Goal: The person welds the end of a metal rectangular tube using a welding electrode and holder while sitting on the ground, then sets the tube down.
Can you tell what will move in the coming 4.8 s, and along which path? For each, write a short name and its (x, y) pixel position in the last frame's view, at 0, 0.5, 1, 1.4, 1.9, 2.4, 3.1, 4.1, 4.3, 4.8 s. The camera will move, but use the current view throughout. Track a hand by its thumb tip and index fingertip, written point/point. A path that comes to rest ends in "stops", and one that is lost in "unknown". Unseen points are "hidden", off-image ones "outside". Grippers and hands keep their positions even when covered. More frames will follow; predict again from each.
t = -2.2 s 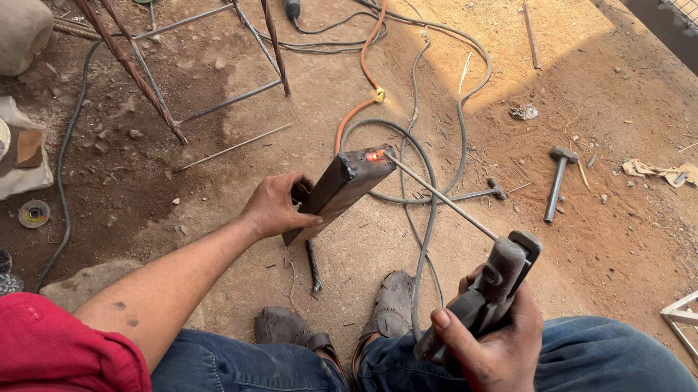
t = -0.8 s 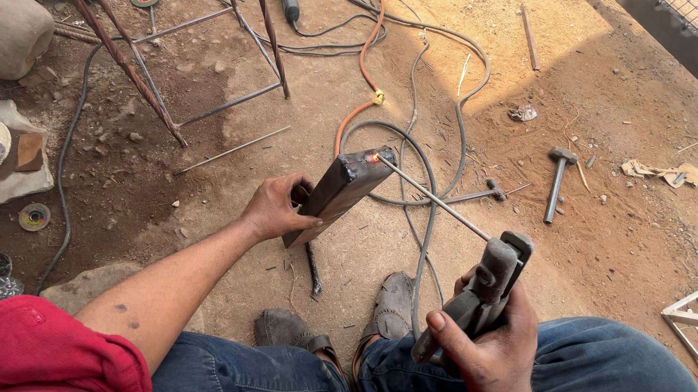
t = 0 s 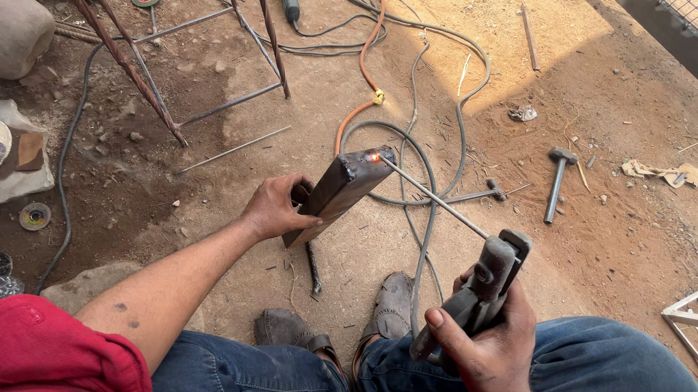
welding electrode holder with rod: (478, 293) (490, 296) (477, 292) (473, 293) (484, 295) (479, 295) (470, 298) (484, 296) (474, 299) (465, 300)
right hand: (431, 311)/(467, 279) (440, 314)/(476, 283) (430, 311)/(467, 279) (427, 312)/(465, 280) (436, 312)/(475, 282) (431, 313)/(469, 281) (425, 318)/(463, 280) (433, 315)/(472, 283) (426, 319)/(464, 283) (419, 321)/(457, 287)

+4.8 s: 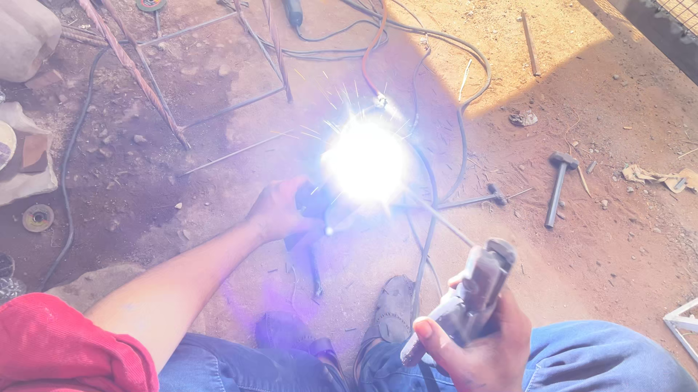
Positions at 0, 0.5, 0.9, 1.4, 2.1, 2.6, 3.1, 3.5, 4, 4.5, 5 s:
welding electrode holder with rod: (467, 302) (467, 301) (465, 301) (475, 300) (464, 302) (490, 299) (467, 301) (460, 300) (474, 300) (466, 301) (456, 301)
right hand: (421, 322)/(458, 288) (421, 320)/(459, 284) (418, 323)/(455, 288) (425, 321)/(463, 288) (419, 324)/(456, 289) (436, 318)/(475, 284) (417, 322)/(457, 286) (414, 322)/(452, 286) (422, 319)/(462, 286) (417, 322)/(456, 286) (411, 325)/(448, 289)

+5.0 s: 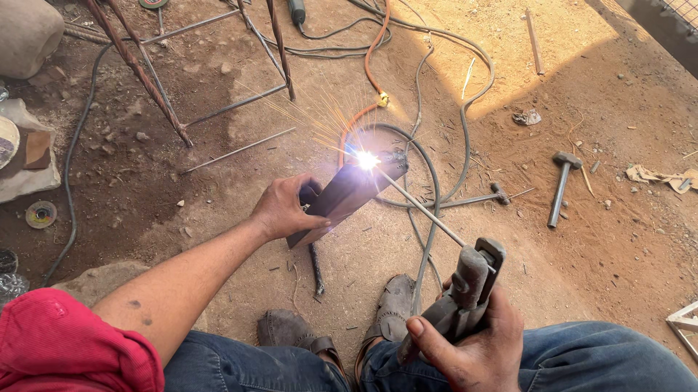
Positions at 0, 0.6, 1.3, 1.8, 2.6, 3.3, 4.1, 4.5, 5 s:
welding electrode holder with rod: (459, 301) (463, 300) (478, 300) (467, 299) (455, 300) (474, 295) (452, 298) (481, 297) (460, 298)
right hand: (414, 324)/(451, 289) (416, 322)/(455, 289) (423, 319)/(467, 283) (418, 321)/(456, 285) (411, 323)/(448, 283) (424, 317)/(463, 281) (406, 320)/(446, 278) (425, 317)/(468, 280) (413, 320)/(453, 283)

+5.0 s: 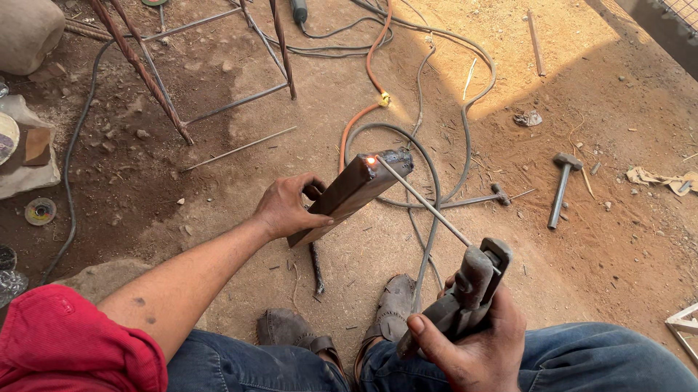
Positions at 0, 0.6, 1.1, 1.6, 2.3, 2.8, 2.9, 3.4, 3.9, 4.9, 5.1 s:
welding electrode holder with rod: (462, 298) (455, 300) (480, 299) (457, 299) (453, 299) (485, 298) (485, 298) (476, 295) (485, 297) (500, 294) (497, 294)
left hand: (329, 224)/(321, 194) (329, 225)/(320, 196) (329, 222)/(321, 195) (329, 223)/(321, 196) (330, 224)/(323, 192) (335, 223)/(319, 160) (339, 224)/(317, 157) (338, 224)/(328, 175) (338, 224)/(329, 182) stops
right hand: (415, 321)/(455, 283) (410, 321)/(449, 281) (426, 316)/(471, 281) (411, 320)/(453, 279) (410, 323)/(452, 279) (429, 316)/(474, 283) (430, 315)/(474, 282) (424, 312)/(465, 284) (432, 311)/(473, 285) (447, 306)/(487, 283) (444, 307)/(484, 282)

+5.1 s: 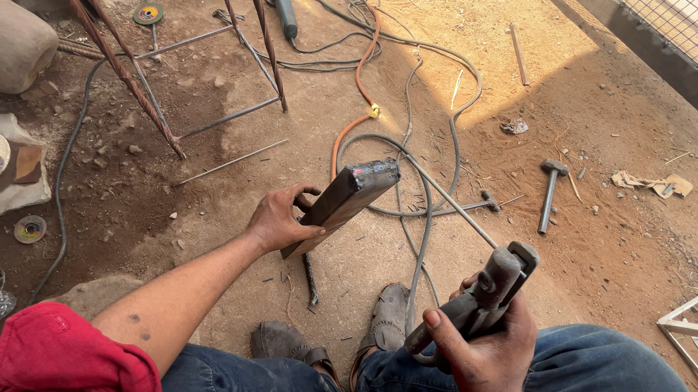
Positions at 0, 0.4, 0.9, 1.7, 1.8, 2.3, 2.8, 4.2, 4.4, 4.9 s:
welding electrode holder with rod: (481, 297) (445, 308) (428, 304) (485, 300) (483, 300) (471, 292) (466, 301) (458, 293) (462, 293) (466, 294)
left hand: (320, 235)/(316, 195) (327, 232)/(318, 191) (325, 233)/(319, 192) (328, 233)/(316, 195) (328, 234)/(316, 187) (307, 242)/(312, 200) stops
right hand: (430, 312)/(469, 286) (399, 325)/(448, 280) (382, 321)/(425, 284) (430, 311)/(476, 288) (429, 312)/(475, 285) (423, 303)/(459, 281) (418, 317)/(463, 286) (413, 309)/(455, 276) (415, 307)/(456, 281) (417, 307)/(458, 283)

